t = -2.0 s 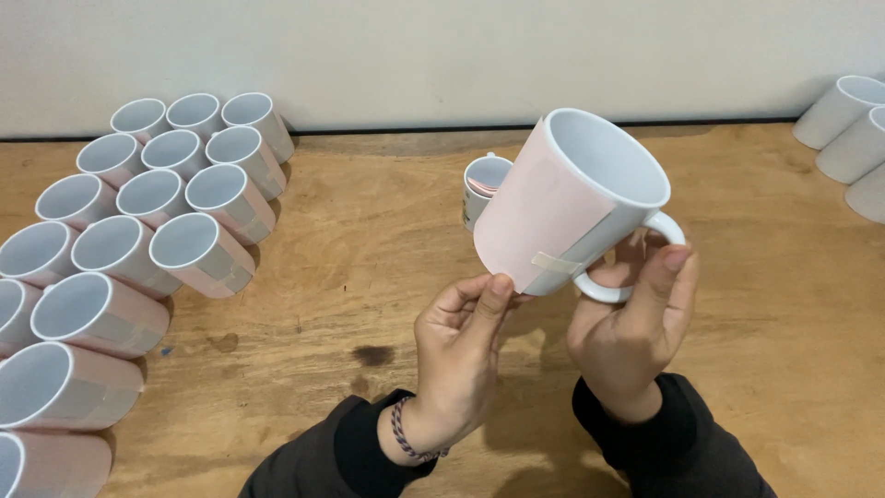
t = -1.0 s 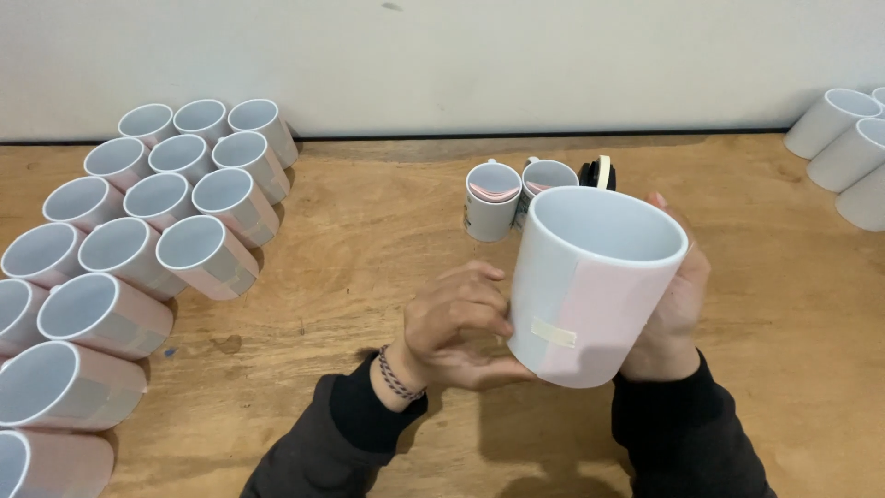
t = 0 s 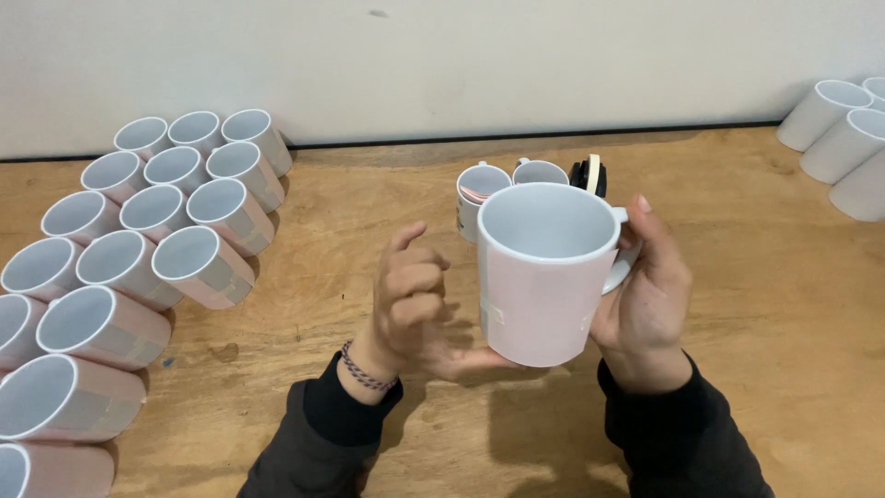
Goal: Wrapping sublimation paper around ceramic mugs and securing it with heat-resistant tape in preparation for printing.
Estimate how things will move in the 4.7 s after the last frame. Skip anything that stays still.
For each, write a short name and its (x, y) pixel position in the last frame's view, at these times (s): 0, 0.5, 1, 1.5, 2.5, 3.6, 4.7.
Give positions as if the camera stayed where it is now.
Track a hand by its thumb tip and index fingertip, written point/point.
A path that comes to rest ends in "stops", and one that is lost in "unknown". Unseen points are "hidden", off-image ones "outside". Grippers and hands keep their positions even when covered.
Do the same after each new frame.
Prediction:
white ceramic mug with pink paper taped on: (546, 274) (509, 265) (503, 254) (497, 256) (446, 219) (424, 246) (428, 247)
left hand: (520, 362)/(439, 306) (535, 348)/(523, 300) (521, 324)/(522, 266) (517, 328)/(527, 275) (369, 210)/(409, 197) (344, 212)/(419, 218) (352, 212)/(424, 219)
right hand: (638, 202)/(616, 236) (601, 214)/(575, 245) (591, 213)/(575, 232) (584, 216)/(568, 226) (542, 226)/(431, 268) (532, 198)/(533, 196) (523, 196)/(534, 199)

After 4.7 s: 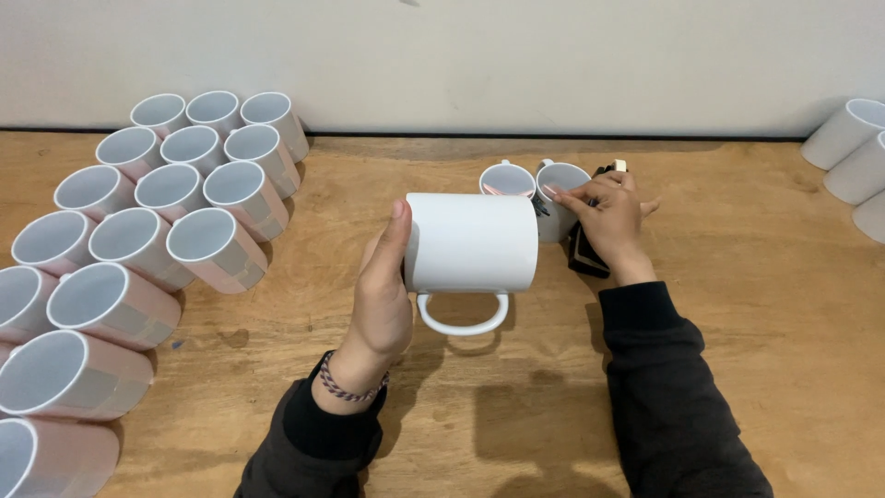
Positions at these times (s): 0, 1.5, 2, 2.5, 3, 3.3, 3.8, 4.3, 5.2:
white ceramic mug with pink paper taped on: (470, 243) (466, 243) (469, 243) (474, 246) (527, 347) (542, 453) (512, 400) (514, 385) (511, 382)
pink sublimation paper sheet: hidden (566, 192) (562, 190) (602, 166) (612, 351) (553, 429) (514, 372) stops
left hand: (397, 203)/(466, 215) (391, 201)/(463, 217) (399, 200)/(462, 215) (403, 201)/(468, 222) (518, 321)/(538, 321) (537, 435)/(536, 402) (513, 375)/(510, 358) (496, 364)/(506, 348) (497, 370)/(505, 356)
right hand: (552, 197)/(563, 201) (571, 180)/(569, 184) (567, 182)/(573, 183) (632, 147)/(635, 153) (609, 306)/(616, 298) (483, 435)/(478, 387) (538, 412)/(529, 361) (546, 391)/(543, 352) (552, 392)/(546, 351)

